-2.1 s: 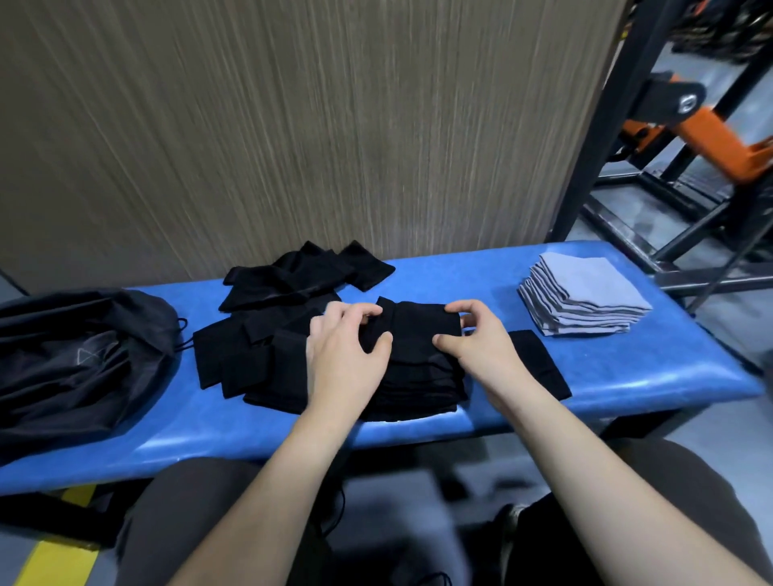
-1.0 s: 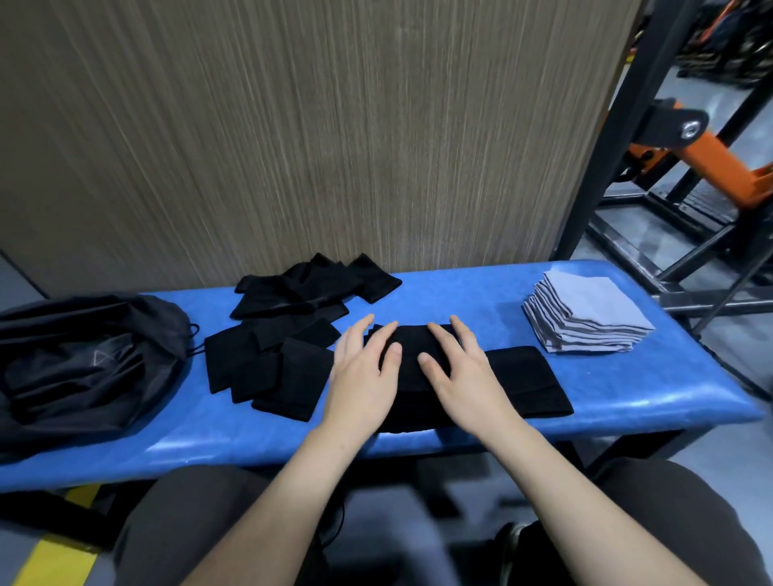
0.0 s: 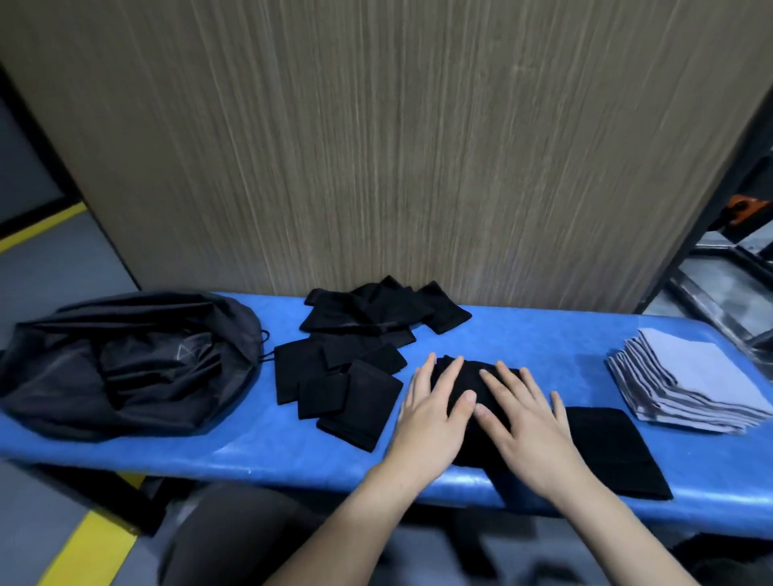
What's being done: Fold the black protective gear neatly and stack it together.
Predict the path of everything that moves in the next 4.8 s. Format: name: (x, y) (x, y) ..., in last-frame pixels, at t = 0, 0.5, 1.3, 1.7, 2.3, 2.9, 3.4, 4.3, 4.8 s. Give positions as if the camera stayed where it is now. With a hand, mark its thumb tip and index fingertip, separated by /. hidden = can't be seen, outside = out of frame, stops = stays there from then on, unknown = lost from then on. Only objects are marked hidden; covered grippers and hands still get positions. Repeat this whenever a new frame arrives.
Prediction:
long black sleeve: (362, 309) (372, 304) (370, 310) (368, 307) (420, 279) (533, 374) (538, 384) (503, 369) (475, 377)
left hand: (473, 392)/(465, 355) (330, 299)/(312, 293) (334, 310)/(311, 295) (327, 292)/(325, 294) (353, 281)/(350, 265) (466, 368)/(469, 340) (469, 342)/(472, 327) (486, 356)/(481, 331) (449, 366)/(458, 349)
right hand: (478, 404)/(481, 367) (419, 296)/(428, 294) (400, 313)/(423, 291) (408, 296)/(413, 287) (511, 273)/(506, 273) (626, 368)/(624, 374) (629, 356)/(599, 361) (529, 340)/(504, 326) (492, 386)/(498, 345)

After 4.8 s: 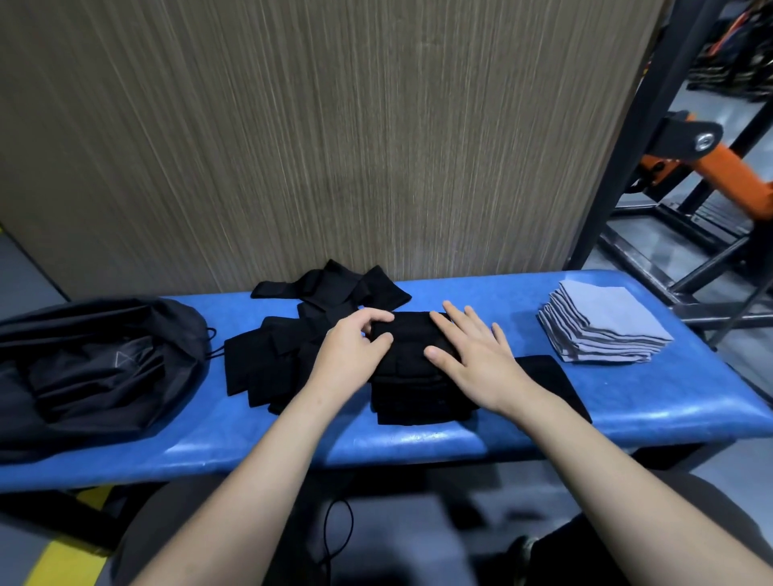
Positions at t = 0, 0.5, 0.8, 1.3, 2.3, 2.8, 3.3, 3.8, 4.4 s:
stack of folded black sleeves: (418, 393) (418, 393) (418, 393) (418, 393) (418, 393) (418, 393) (418, 393) (418, 393) (427, 345)
long black sleeve: (413, 342) (414, 345) (423, 343) (438, 345) (427, 355) (420, 353) (420, 353) (420, 353) (427, 325)
left hand: (388, 334)/(395, 318) (396, 339)/(395, 317) (402, 341)/(404, 313) (413, 345)/(412, 316) (419, 367)/(407, 323) (421, 395)/(412, 335) (424, 382)/(419, 340) (410, 372)/(406, 338) (414, 337)/(394, 306)
right hand: (429, 347)/(434, 310) (430, 346)/(439, 318) (445, 337)/(443, 311) (456, 343)/(464, 308) (444, 367)/(453, 328) (424, 386)/(433, 333) (431, 380)/(437, 334) (437, 357)/(438, 322) (440, 338)/(454, 309)

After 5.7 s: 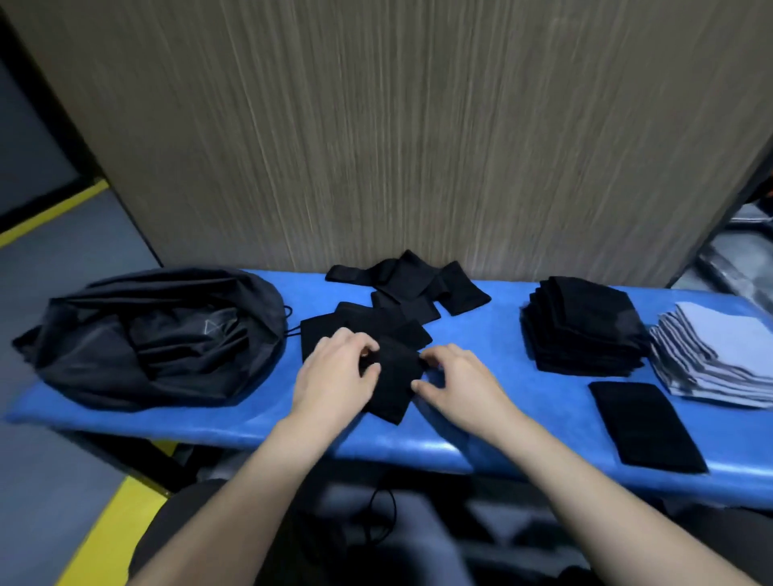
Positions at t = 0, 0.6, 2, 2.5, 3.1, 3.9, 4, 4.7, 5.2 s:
black wrist wrap: (391, 381) (407, 385) (497, 390) (486, 395) (461, 380) (581, 380) (598, 383) (647, 402) (648, 409)
left hand: (377, 363)/(373, 345) (381, 387)/(368, 355) (483, 417)/(500, 345) (457, 386)/(464, 347) (469, 382)/(466, 365) (566, 390)/(560, 360) (581, 390)/(582, 365) (617, 380)/(629, 387) (637, 405)/(654, 405)
right hand: (412, 381)/(422, 355) (439, 367)/(448, 357) (483, 410)/(498, 355) (513, 378)/(506, 360) (485, 379)/(482, 378) (616, 391)/(628, 375) (639, 402)/(647, 384) (725, 389)/(697, 412) (713, 402)/(696, 423)

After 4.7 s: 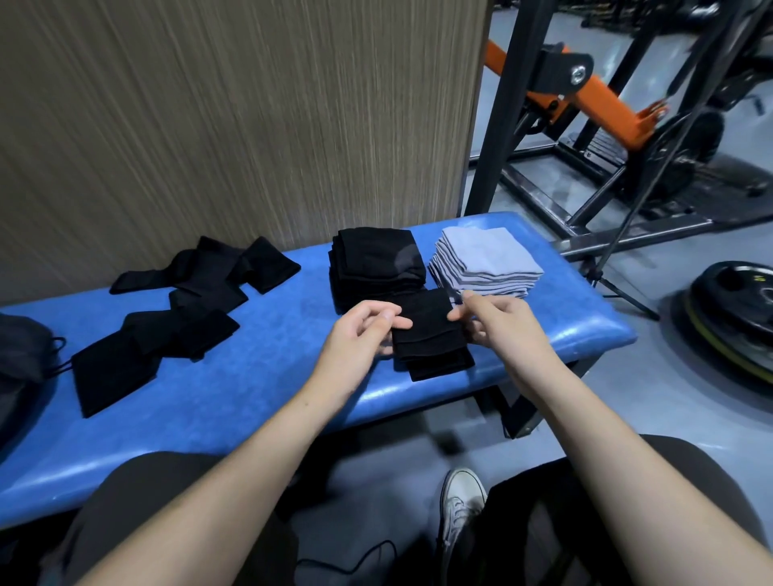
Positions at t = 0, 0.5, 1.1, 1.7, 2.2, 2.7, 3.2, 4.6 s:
black wrist wrap: (426, 323) (433, 328) (451, 326) stops
black wrist wrap: (197, 333) (197, 333) (197, 333) (202, 332) (203, 335) (222, 333) (235, 373) (313, 379)
black wrist wrap: (115, 370) (115, 370) (115, 370) (115, 370) (115, 370) (174, 333) (166, 340) (104, 382)
left hand: (386, 312)/(400, 315) (406, 329)/(419, 325) (272, 325)/(283, 325) (164, 340)/(153, 324) (164, 354)/(156, 320) (153, 348)/(134, 316) (122, 347)/(118, 320) (248, 378)/(284, 358)
right hand: (463, 294)/(449, 319) (466, 306)/(457, 328) (315, 308)/(310, 317) (211, 329)/(212, 318) (207, 342)/(197, 321) (253, 318)/(236, 291) (319, 299)/(300, 284) (335, 313)/(324, 292)

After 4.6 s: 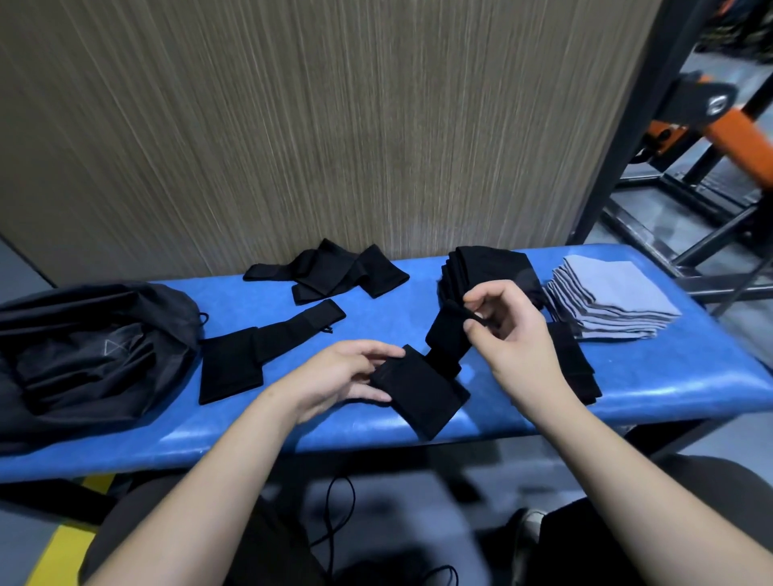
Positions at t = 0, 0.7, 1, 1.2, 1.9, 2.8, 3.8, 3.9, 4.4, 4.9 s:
black wrist wrap: (425, 387) (432, 369) (418, 360) (412, 370) (389, 368) (452, 350) (567, 353) (562, 349) (555, 355) (541, 353)
left hand: (368, 376)/(403, 362) (396, 360)/(393, 358) (390, 339)/(382, 351) (396, 334)/(384, 351) (388, 335)/(401, 350) (430, 351)/(456, 335) (531, 348)/(519, 336) (527, 345)/(517, 334) (524, 347)/(509, 338) (479, 335)/(471, 340)
right hand: (469, 327)/(467, 306) (458, 332)/(458, 311) (447, 337)/(443, 320) (435, 343)/(428, 336) (418, 359)/(404, 364) (472, 326)/(479, 334) (591, 350)/(599, 336) (587, 347)/(595, 333) (579, 347)/(581, 338) (524, 316)/(522, 316)

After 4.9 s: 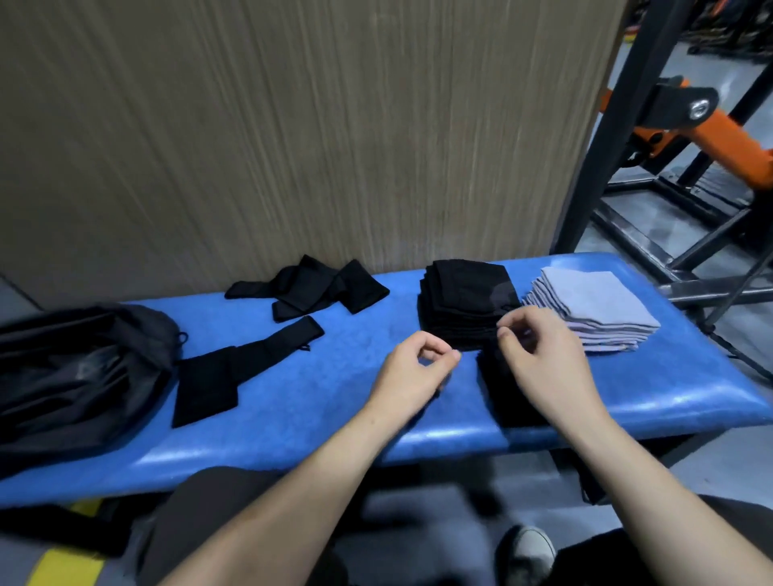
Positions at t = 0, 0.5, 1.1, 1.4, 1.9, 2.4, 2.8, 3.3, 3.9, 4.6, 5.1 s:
black wrist wrap: (217, 379) (259, 353) (251, 359) (254, 358) (268, 356) (298, 374) (320, 370) (346, 375) (356, 384) (337, 376) (328, 385)
left hand: (453, 353)/(445, 358) (248, 368)/(243, 358) (252, 376)/(227, 343) (243, 364)/(236, 356) (273, 360)/(271, 342) (273, 350)/(275, 334) (293, 345)/(311, 327) (325, 368)/(331, 316) (308, 393)/(342, 353) (315, 355)/(303, 372) (311, 358)/(313, 371)
right hand: (497, 333)/(494, 334) (310, 360)/(312, 360) (270, 364)/(272, 354) (275, 362)/(273, 359) (273, 335)/(264, 357) (323, 324)/(319, 330) (357, 314)/(347, 323) (375, 320)/(368, 322) (430, 279)/(391, 295) (387, 292)/(355, 289) (325, 354)/(308, 331)

